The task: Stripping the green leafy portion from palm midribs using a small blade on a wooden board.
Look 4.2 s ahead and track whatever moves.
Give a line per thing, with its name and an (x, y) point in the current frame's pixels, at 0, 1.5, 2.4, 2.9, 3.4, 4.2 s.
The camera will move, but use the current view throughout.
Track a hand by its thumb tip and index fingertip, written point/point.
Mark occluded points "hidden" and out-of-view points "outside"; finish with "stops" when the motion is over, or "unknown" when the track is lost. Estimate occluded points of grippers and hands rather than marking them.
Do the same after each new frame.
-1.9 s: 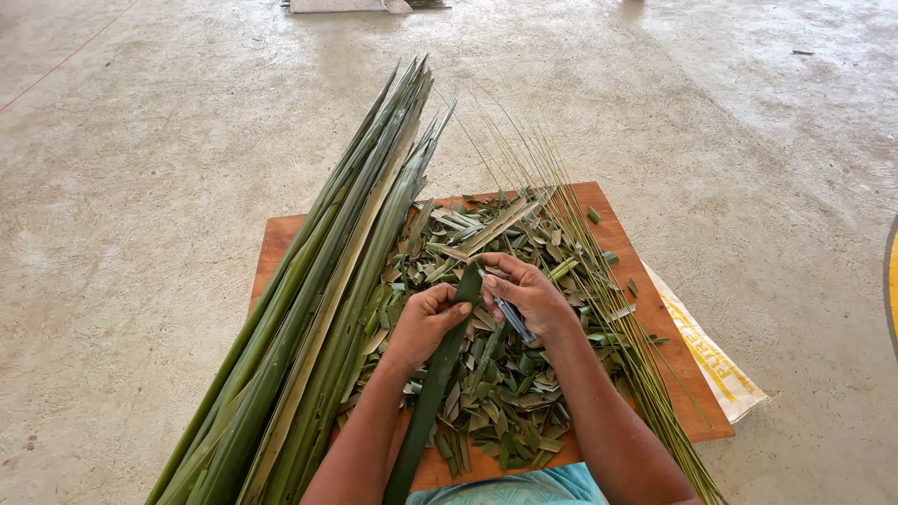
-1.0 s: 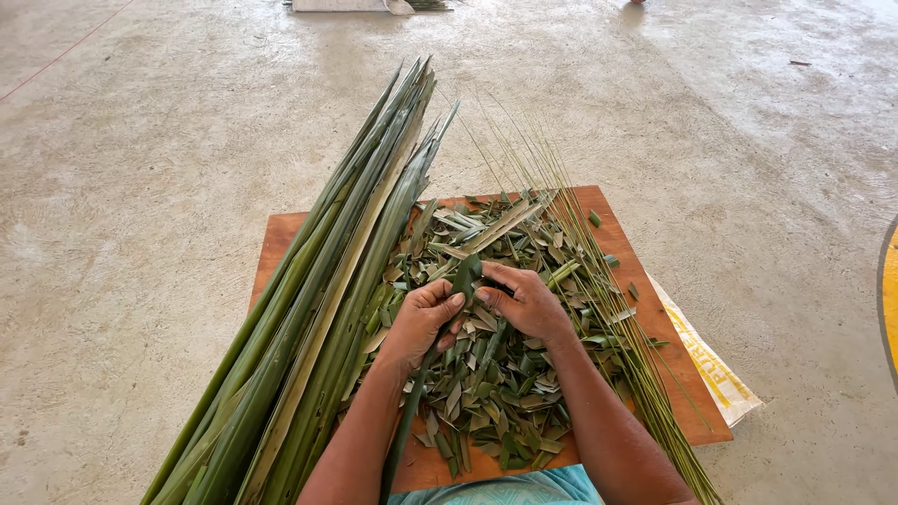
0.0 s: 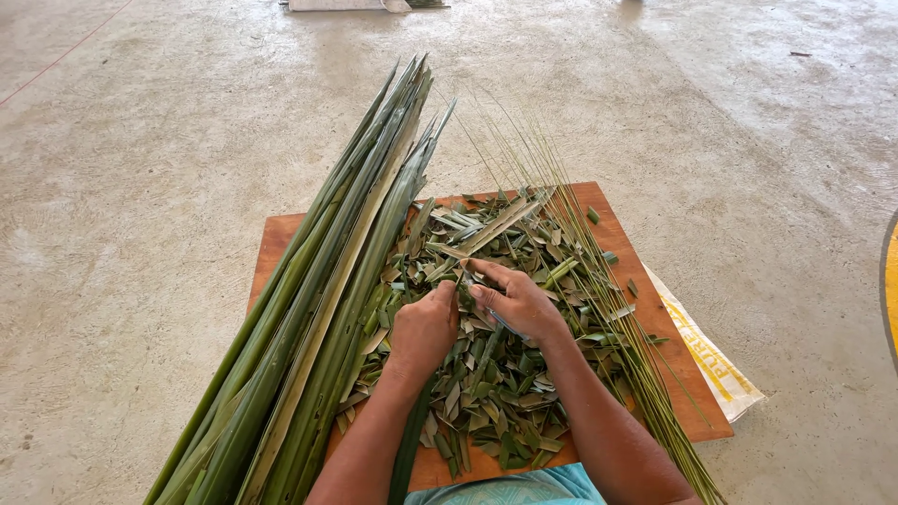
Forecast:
long green palm leaflet: (421, 404) (429, 382) (425, 399) (430, 378) (428, 367) (418, 369)
small metal blade knife: (500, 317) hidden hidden (491, 259) (494, 321) hidden
right hand: (470, 290)/(465, 264) (462, 296)/(463, 266) (473, 285)/(479, 258) (491, 272)/(493, 247) (474, 284)/(460, 271) (473, 288)/(466, 266)

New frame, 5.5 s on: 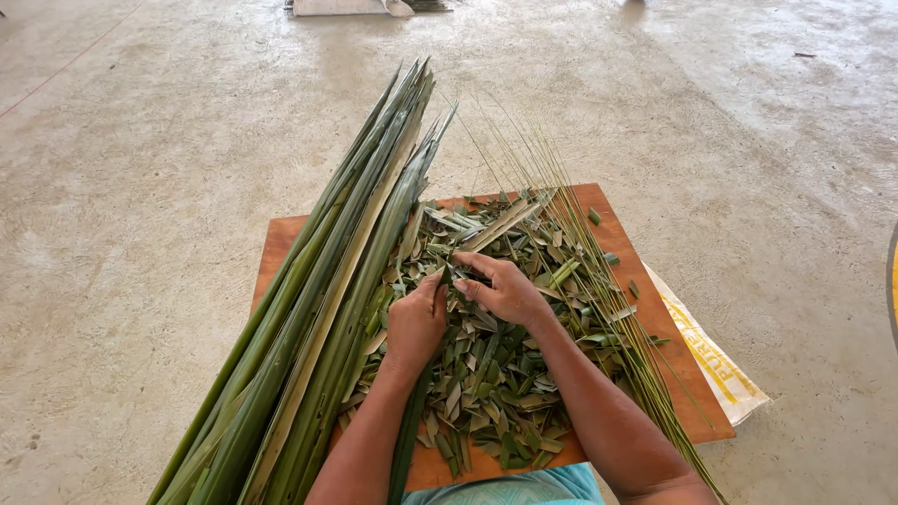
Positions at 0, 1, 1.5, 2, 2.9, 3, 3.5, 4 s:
long green palm leaflet: (420, 390) (418, 392) (418, 403) (420, 387) (426, 370) stops
small metal blade knife: hidden hidden hidden (490, 251) (497, 312) (493, 308) (493, 279) (493, 252)
left hand: (443, 286)/(440, 274) (443, 283)/(440, 274) (443, 288)/(439, 271) (446, 283)/(445, 277) (449, 286)/(457, 297) (449, 285)/(456, 295) (452, 288)/(457, 295) (455, 292)/(456, 304)
right hand: (455, 285)/(456, 256) (454, 281)/(455, 257) (454, 279)/(459, 253) (474, 256)/(474, 235) (468, 280)/(454, 272) (466, 283)/(454, 275) (462, 284)/(463, 259) (482, 261)/(482, 236)

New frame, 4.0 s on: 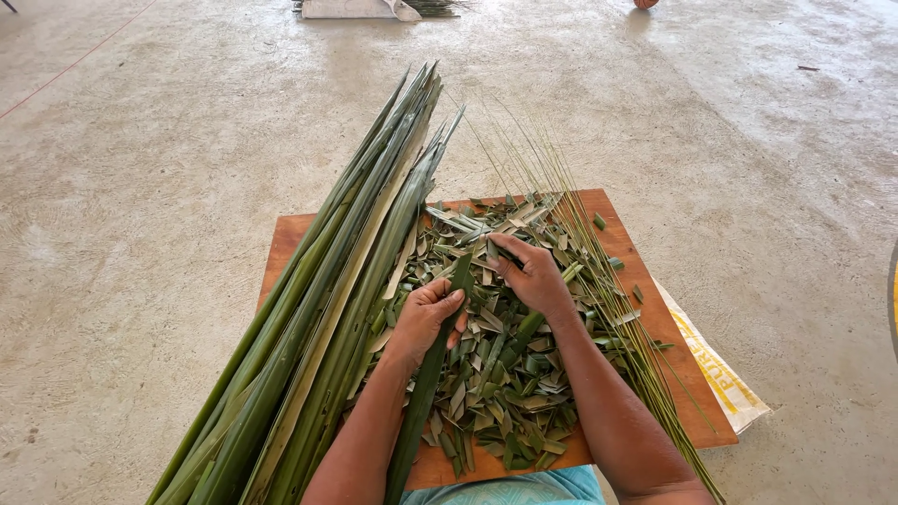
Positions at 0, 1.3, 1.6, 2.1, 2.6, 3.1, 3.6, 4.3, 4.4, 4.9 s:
long green palm leaflet: (429, 370) (420, 403) (423, 402) (423, 403) (428, 372) (433, 367) (428, 367) (431, 369) (430, 369) (417, 409)
small metal blade knife: (500, 251) (488, 312) (490, 313) (501, 308) (512, 304) (507, 306) (503, 283) (498, 253) (501, 253) (499, 314)
left hand: (461, 290)/(462, 301) (444, 293)/(442, 263) (445, 294)/(446, 263) (454, 289)/(449, 269) (455, 282)/(460, 288) (462, 289)/(468, 296) (454, 287)/(462, 298) (461, 291)/(463, 304) (460, 290)/(464, 302) (443, 293)/(439, 261)
right hand: (489, 259)/(489, 235) (461, 282)/(461, 254) (461, 282)/(457, 261) (467, 278)/(469, 253) (483, 267)/(469, 254) (484, 269)/(468, 262) (474, 281)/(464, 263) (484, 259)/(488, 233) (488, 260)/(489, 237) (461, 280)/(452, 256)

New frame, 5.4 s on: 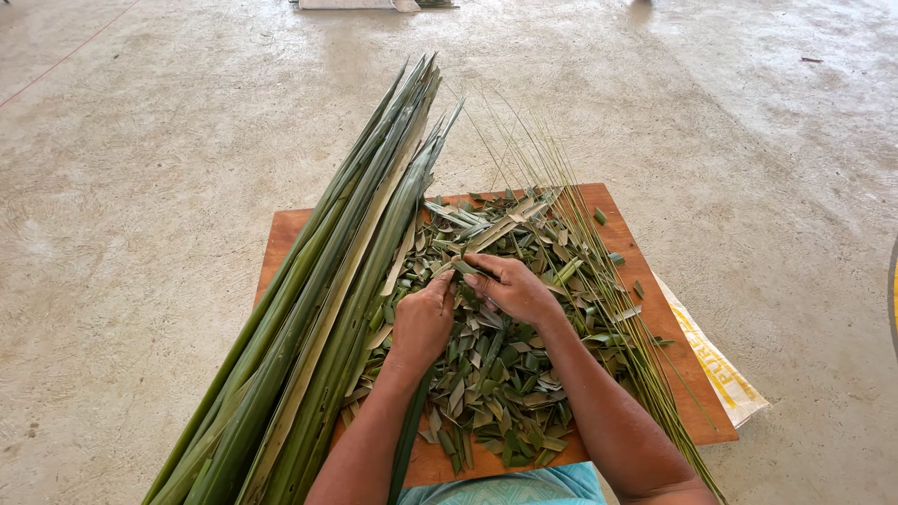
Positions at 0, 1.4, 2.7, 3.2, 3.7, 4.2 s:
long green palm leaflet: (420, 396) (433, 359) (431, 366) (416, 410) (417, 400) (420, 397)
left hand: (451, 285)/(451, 271) (456, 287)/(463, 295) (458, 291)/(464, 294) (442, 299)/(439, 270) (440, 286)/(439, 283) (452, 282)/(447, 280)
right hand: (467, 279)/(464, 255) (489, 261)/(469, 253) (482, 270)/(474, 243) (466, 275)/(455, 259) (456, 277)/(450, 255) (464, 274)/(465, 248)

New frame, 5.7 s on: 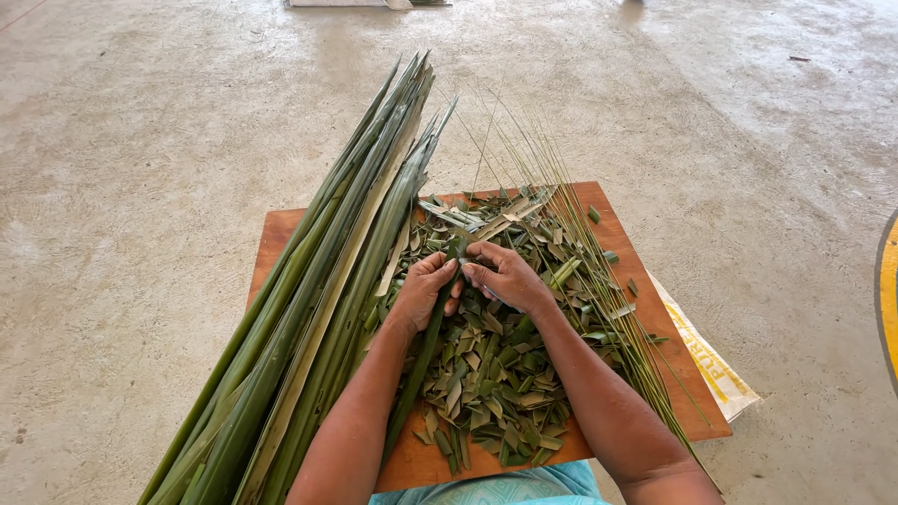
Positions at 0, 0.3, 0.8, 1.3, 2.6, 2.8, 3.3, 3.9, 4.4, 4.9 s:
long green palm leaflet: (424, 355) (426, 356) (428, 349) (421, 374) (420, 385) (420, 385) (418, 393) (422, 373) (429, 350) (433, 345)
small metal blade knife: (483, 286) (487, 270) (494, 244) (491, 293) (472, 271) (491, 294) hidden hidden (509, 297) (510, 292)
right hand: (465, 266)/(462, 257) (467, 263)/(468, 247) (479, 248)/(481, 232) (468, 272)/(465, 252) (469, 271)/(472, 249) (468, 274)/(472, 249) (470, 268)/(469, 252) (478, 259)/(483, 237) (482, 270)/(474, 261) (487, 260)/(472, 252)

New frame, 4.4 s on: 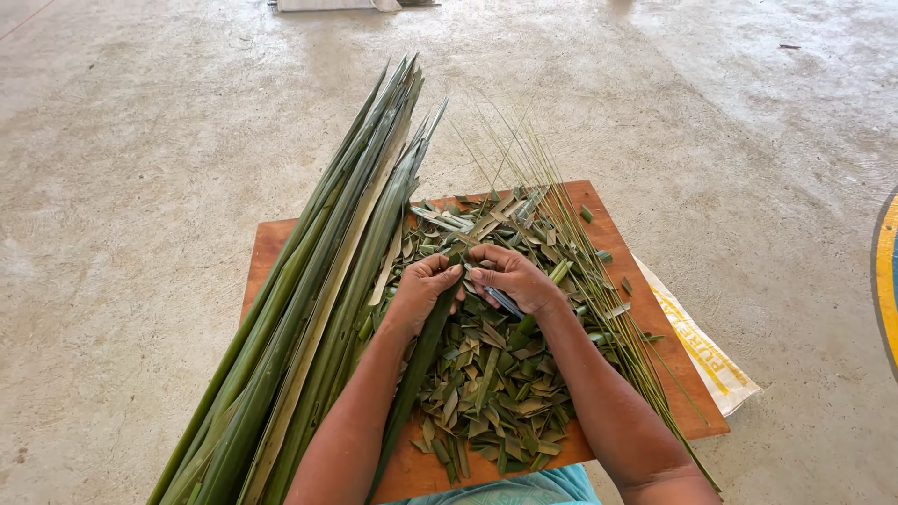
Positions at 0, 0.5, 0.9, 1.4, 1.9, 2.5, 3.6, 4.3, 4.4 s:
long green palm leaflet: (422, 353) (426, 349) (424, 353) (425, 350) (425, 352) (419, 361) (418, 379) stops
small metal blade knife: (501, 297) (502, 293) (499, 294) (493, 268) (487, 244) (497, 296) (466, 271) hidden hidden
left hand: (459, 267)/(459, 275) (456, 265)/(457, 268) (459, 268)/(458, 274) (460, 270)/(457, 277) (462, 278)/(459, 285) (453, 271)/(454, 269) (453, 270)/(452, 264) stops
right hand: (473, 271)/(465, 262) (478, 261)/(462, 253) (471, 260)/(461, 255) (467, 265)/(474, 242) (477, 251)/(478, 229) (466, 264)/(464, 249) (462, 270)/(467, 244) (466, 266)/(471, 241) (468, 263)/(470, 243)

